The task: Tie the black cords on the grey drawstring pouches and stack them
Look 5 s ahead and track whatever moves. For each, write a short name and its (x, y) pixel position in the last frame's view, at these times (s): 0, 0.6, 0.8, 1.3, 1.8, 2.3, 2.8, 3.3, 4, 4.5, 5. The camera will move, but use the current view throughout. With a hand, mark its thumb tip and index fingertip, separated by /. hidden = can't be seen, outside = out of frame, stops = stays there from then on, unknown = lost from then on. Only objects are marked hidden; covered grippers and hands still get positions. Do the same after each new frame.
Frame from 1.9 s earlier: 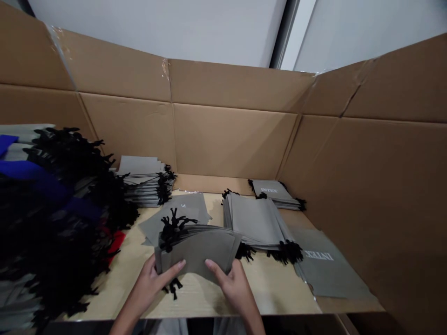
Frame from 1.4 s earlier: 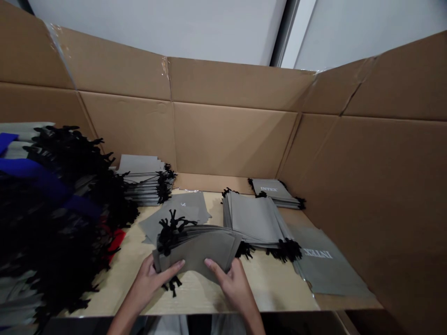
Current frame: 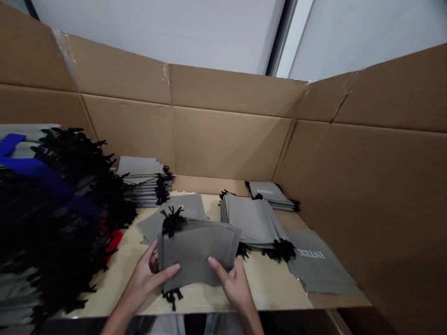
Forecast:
bunch of grey drawstring pouches: (198, 253) (199, 253) (199, 252) (201, 255) (204, 252) (214, 242) (216, 242) (209, 249) (214, 245) (210, 249) (202, 256)
left hand: (179, 260)/(173, 244) (178, 261)/(176, 249) (178, 261)/(177, 250) (161, 248)/(167, 241) (155, 242)/(160, 233) (144, 237)/(157, 234) (149, 239)/(159, 237) (151, 241)/(163, 237) (148, 239)/(161, 234) (157, 242)/(165, 234) unknown
right hand: (210, 259)/(215, 255) (211, 258)/(214, 252) (211, 258)/(214, 253) (217, 256)/(221, 254) (218, 253)/(221, 250) (225, 249)/(225, 246) (226, 250)/(226, 246) (223, 253)/(223, 248) (226, 252)/(225, 248) (223, 254)/(223, 250) (218, 255)/(220, 252)

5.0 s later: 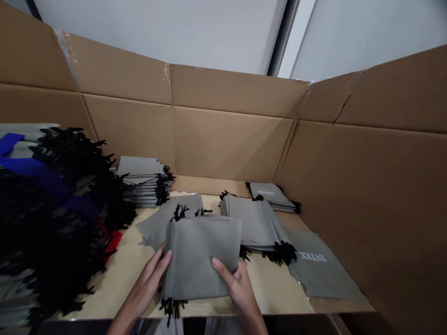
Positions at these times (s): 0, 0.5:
bunch of grey drawstring pouches: (202, 258) (215, 249)

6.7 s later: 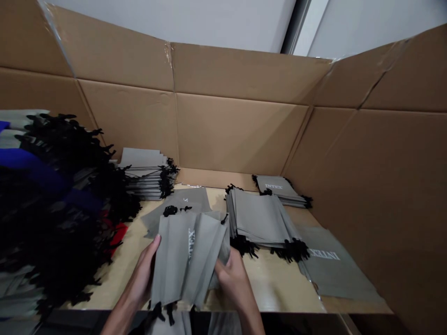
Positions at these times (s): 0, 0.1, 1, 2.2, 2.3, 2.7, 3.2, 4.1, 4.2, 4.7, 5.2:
bunch of grey drawstring pouches: (189, 258) (186, 260) (189, 255) (180, 258) (178, 259) (181, 258) stops
right hand: (208, 252)/(211, 251) (207, 258)/(206, 247) (208, 255)/(220, 240) (191, 236)/(192, 229) (193, 234)/(197, 226) (193, 237)/(196, 225) (182, 241)/(184, 239) (196, 240)/(192, 234) (197, 239)/(190, 243) (183, 246)/(185, 240) (178, 246)/(181, 247)

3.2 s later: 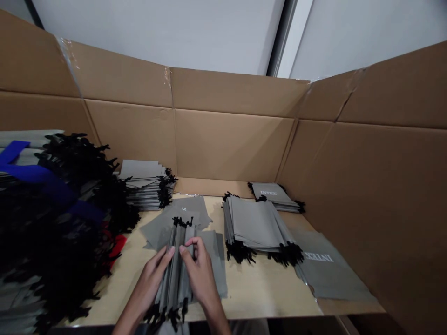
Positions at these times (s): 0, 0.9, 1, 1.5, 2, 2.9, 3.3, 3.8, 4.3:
left hand: (172, 250)/(173, 245) (168, 247)/(172, 245) (168, 247)/(172, 245) (164, 245)/(167, 245) stops
right hand: (182, 249)/(184, 248) (196, 247)/(191, 242) (197, 247)/(190, 251) (183, 254)/(185, 249) (178, 254)/(181, 256) (173, 258)/(181, 255) (174, 261)/(182, 255) (179, 254)/(177, 259) (169, 262)/(179, 257)

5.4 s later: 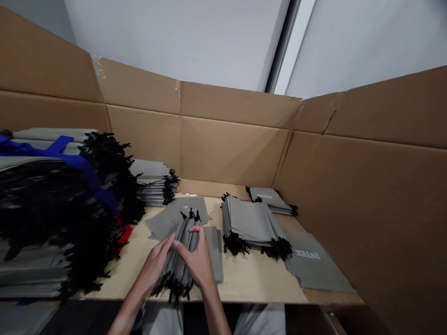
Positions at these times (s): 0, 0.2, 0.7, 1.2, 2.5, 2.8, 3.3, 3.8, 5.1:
left hand: (171, 239)/(177, 234) (173, 239)/(180, 233) (187, 244)/(189, 235) (178, 238)/(181, 230) (171, 233)/(174, 232) (175, 234)/(174, 229) (179, 236)/(176, 228) (176, 236)/(175, 228) (174, 236)/(177, 228)
right hand: (180, 242)/(189, 232) (185, 245)/(191, 232) (195, 242)/(189, 234) (191, 236)/(190, 229) unknown

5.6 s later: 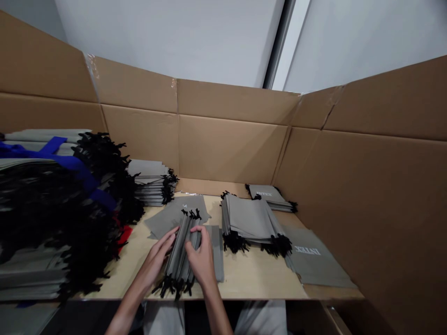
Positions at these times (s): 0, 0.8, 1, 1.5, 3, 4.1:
bunch of grey drawstring pouches: (185, 252) (186, 254) (186, 253) (189, 253) (193, 247) (183, 249)
left hand: (173, 234)/(178, 228) (181, 239)/(183, 228) (179, 237)/(183, 228) (182, 239)/(186, 230) (167, 231)/(173, 231) (171, 232)/(174, 231)
right hand: (189, 241)/(190, 232) (188, 236)/(189, 238) (190, 236)/(191, 234) (192, 233)/(193, 231) (202, 230)/(212, 218) (197, 231)/(193, 228)

